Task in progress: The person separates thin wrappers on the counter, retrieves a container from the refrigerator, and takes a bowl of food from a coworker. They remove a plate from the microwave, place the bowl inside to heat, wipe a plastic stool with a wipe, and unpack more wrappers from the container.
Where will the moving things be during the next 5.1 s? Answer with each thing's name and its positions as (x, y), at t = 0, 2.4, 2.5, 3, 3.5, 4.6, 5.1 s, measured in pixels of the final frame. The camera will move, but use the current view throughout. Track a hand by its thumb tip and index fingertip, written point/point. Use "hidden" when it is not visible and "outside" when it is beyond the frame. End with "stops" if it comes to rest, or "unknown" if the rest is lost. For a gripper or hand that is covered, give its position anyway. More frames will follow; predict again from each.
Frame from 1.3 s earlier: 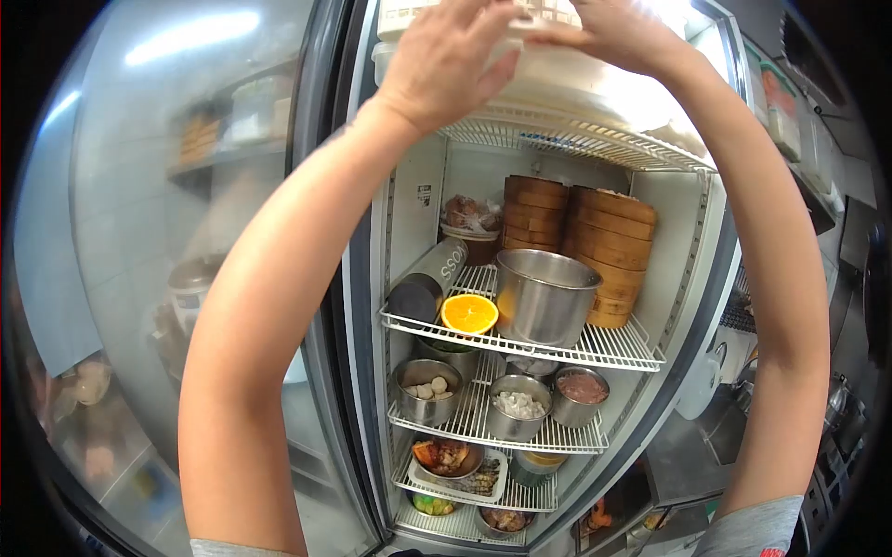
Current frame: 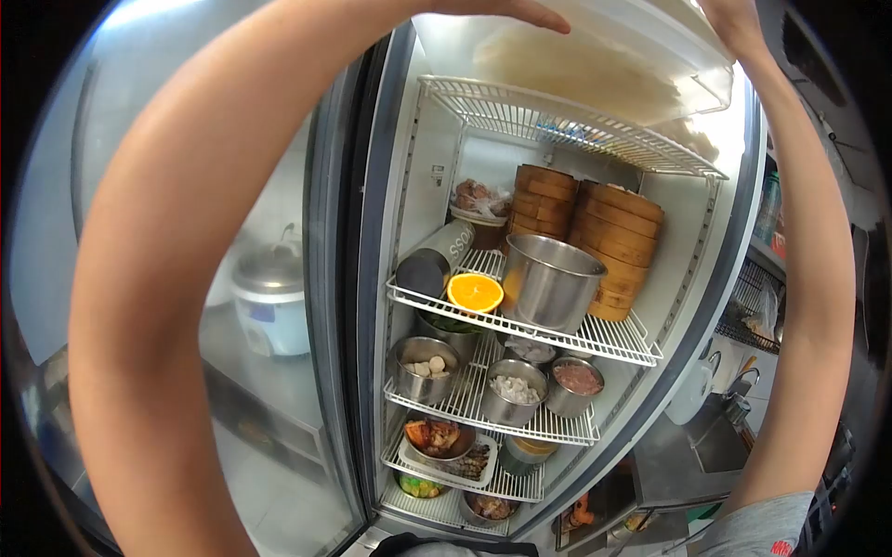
glass refrigerator door: (209, 292) (209, 292) (209, 292) (209, 292) (209, 292) (124, 455) hidden

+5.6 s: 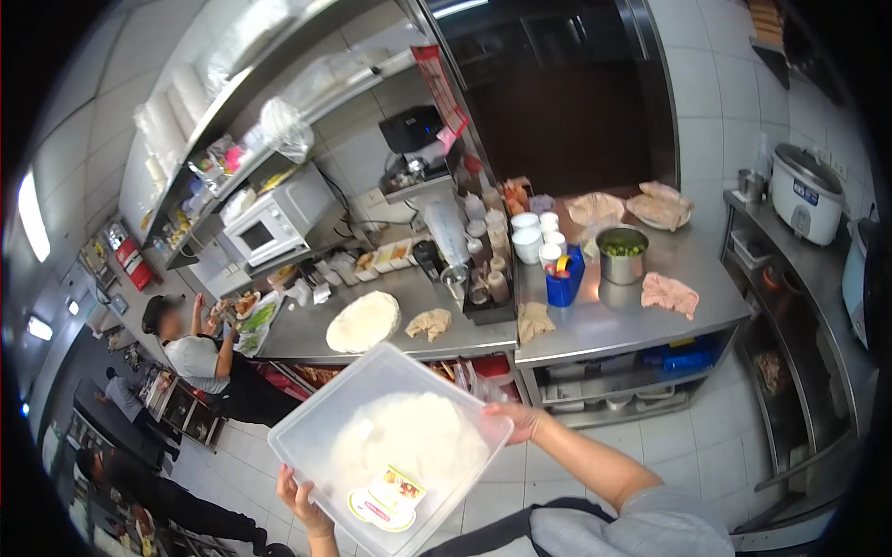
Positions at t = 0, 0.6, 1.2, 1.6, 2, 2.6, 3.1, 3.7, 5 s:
clear plastic lidded container of wrappers: (390, 453) (449, 381) (461, 397) (579, 365) (592, 367) (592, 352) (598, 353) (587, 335) (619, 321)
small beige wiping cloth: (535, 322) (535, 322) (552, 341) (596, 281) (549, 326) (560, 327) (622, 315) (652, 283) (663, 288)
left hand: (321, 482)/(300, 481) (429, 436)/(417, 429) (468, 448)/(432, 442) (536, 402)/(548, 400) (537, 386)/(556, 386) (556, 373)/(565, 378) (558, 381)/(563, 385) (558, 389)/(572, 391) (592, 379)/(583, 376)
right hand: (483, 407)/(458, 413) (527, 338)/(522, 336) (565, 342)/(568, 341) (597, 261)/(588, 265) (547, 339)/(537, 331) (562, 332)/(557, 328) (622, 318)/(620, 313) (653, 285)/(652, 278) (612, 188)/(631, 168)

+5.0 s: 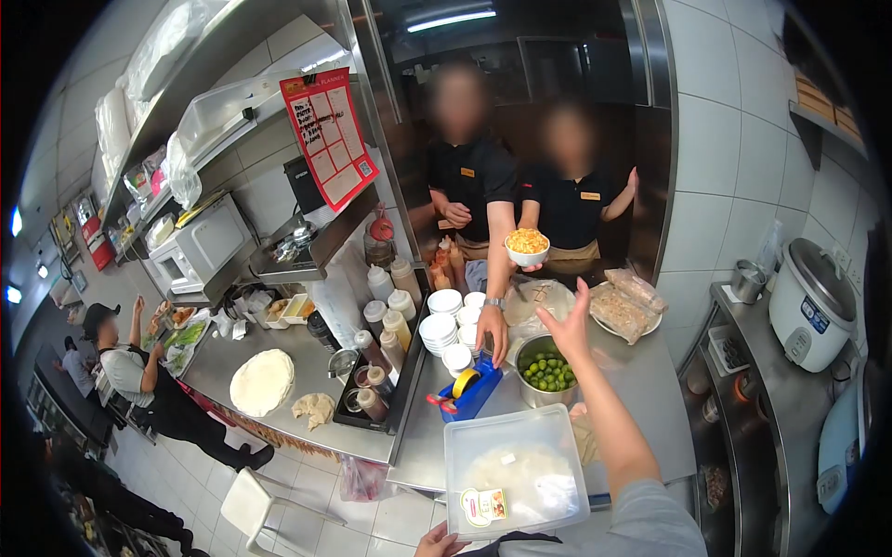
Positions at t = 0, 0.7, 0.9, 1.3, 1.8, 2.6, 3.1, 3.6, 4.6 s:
small white bowl of orange food: (527, 248) (536, 247) (539, 246) (551, 247) (542, 310) (297, 486) (253, 427) (230, 386) (228, 360)
right hand: (541, 311)/(581, 281) (517, 256)/(566, 230) (521, 254)/(568, 231) (534, 256)/(575, 236) (528, 336)/(569, 287) (311, 513)/(330, 452) unknown

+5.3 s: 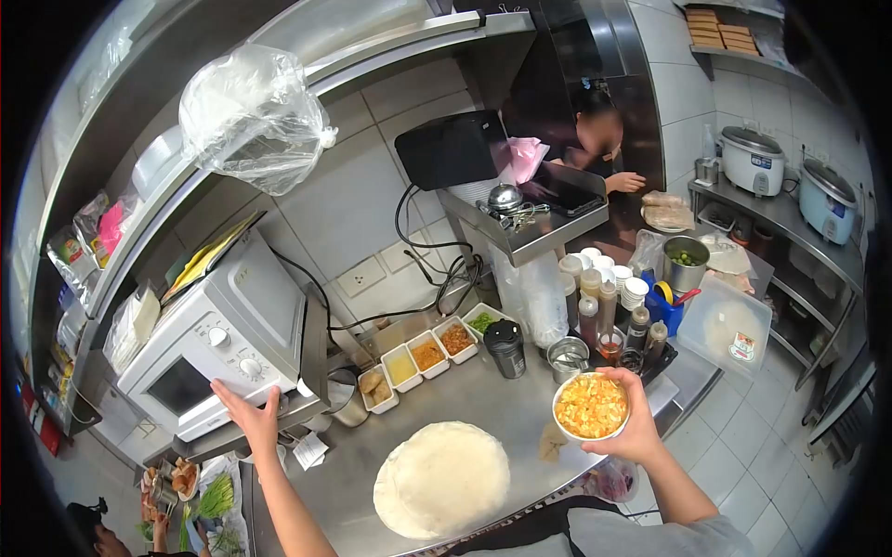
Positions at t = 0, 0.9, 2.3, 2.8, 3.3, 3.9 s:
small white bowl of orange food: (591, 407) (544, 422) (318, 483) (518, 438) (514, 413) (505, 403)
white microwave door: (181, 383) (181, 387) (146, 480) (145, 466) stops
left hand: (274, 391)/(214, 379) (272, 386)/(212, 381) (226, 540)/(202, 551) (379, 506)/(357, 500) (389, 509)/(373, 506) (402, 490)/(382, 479)
right hand: (583, 448)/(610, 372) (537, 464)/(558, 390) (331, 519)/(309, 454) (513, 468)/(522, 419) (511, 438)/(520, 396) (563, 437)/(557, 424)

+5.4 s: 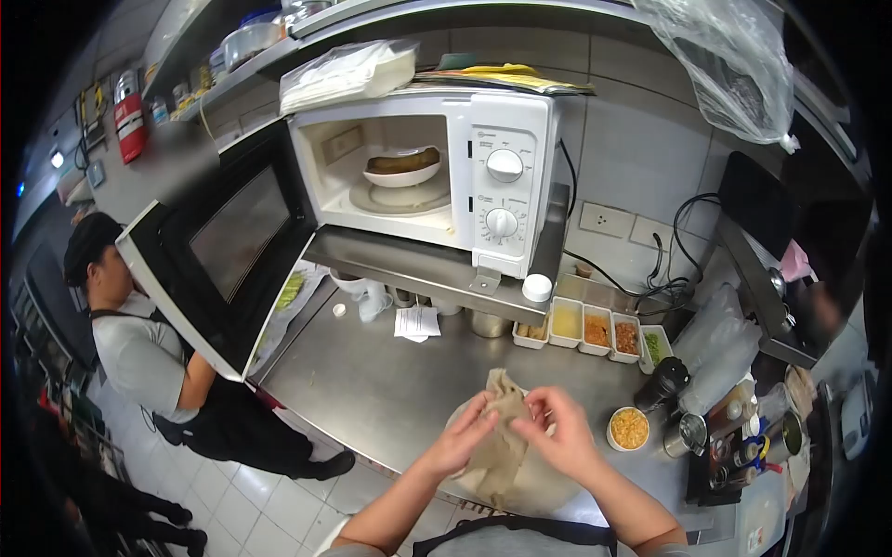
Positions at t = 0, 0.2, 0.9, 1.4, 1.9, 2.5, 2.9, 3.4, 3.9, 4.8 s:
large beige cloth: (502, 432) (510, 415) (456, 385) (348, 265) (372, 208) (364, 208) (329, 297) (363, 442) (345, 418) (262, 385)
small white bowl of orange food: (629, 429) (629, 429) (629, 429) (629, 429) (629, 429) (629, 429) (629, 429) (627, 427) (626, 432) (384, 179)
white plate of yellow-brown food: (403, 167) (403, 167) (403, 167) (403, 167) (406, 167) (381, 147) (355, 232) (367, 406) (346, 364) (346, 364)
left hand: (497, 416)/(506, 398) (506, 435)/(509, 395) (443, 378)/(446, 378) (317, 245)/(330, 222) (374, 168)/(369, 175) (347, 161)/(350, 166) (313, 270)/(323, 267) (347, 433)/(340, 426) (317, 403)/(312, 394) (231, 381)/(237, 354)
right hand: (525, 415)/(537, 404) (534, 410)/(532, 403) (560, 392)/(545, 394) (558, 436)/(544, 427) (620, 459)/(609, 453) (627, 453)/(619, 446) (632, 448)/(664, 416) (616, 448)/(649, 405) (613, 453)/(641, 412) (361, 192)/(398, 152)

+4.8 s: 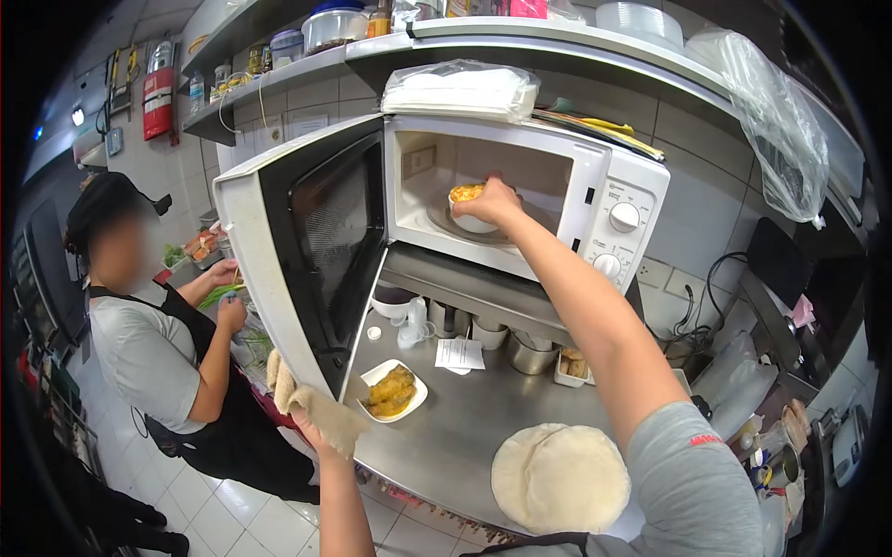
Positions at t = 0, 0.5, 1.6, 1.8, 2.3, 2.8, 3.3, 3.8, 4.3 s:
large beige cloth: (318, 408) (466, 360) (539, 319) (539, 318) (553, 298) (565, 284) (659, 470) (652, 519) (647, 507)
white microwave door: (314, 251) (449, 219) (478, 199) (477, 199) (477, 199) (477, 199) (477, 199) hidden hidden
plastic pack of white napkins: (460, 91) (460, 91) (518, 99) (527, 96) (541, 98) (541, 98) hidden hidden hidden
white microwave timer knob: (606, 266) (606, 266) (606, 266) (606, 266) (607, 266) (622, 274) (637, 282) hidden hidden
left hand: (285, 401)/(291, 370) (512, 382)/(510, 364) (582, 342)/(556, 353) (580, 344)/(553, 355) (601, 295)/(598, 277) (597, 292)/(606, 272) (687, 476)/(684, 461) outside outside
right hand: (455, 214)/(490, 181) (589, 176)/(582, 179) (555, 109)/(554, 97) (569, 104)/(575, 75) (696, 398)/(685, 379) (723, 468)/(715, 456) (734, 529)/(728, 518) (675, 536)/(678, 516) (640, 525)/(647, 499)

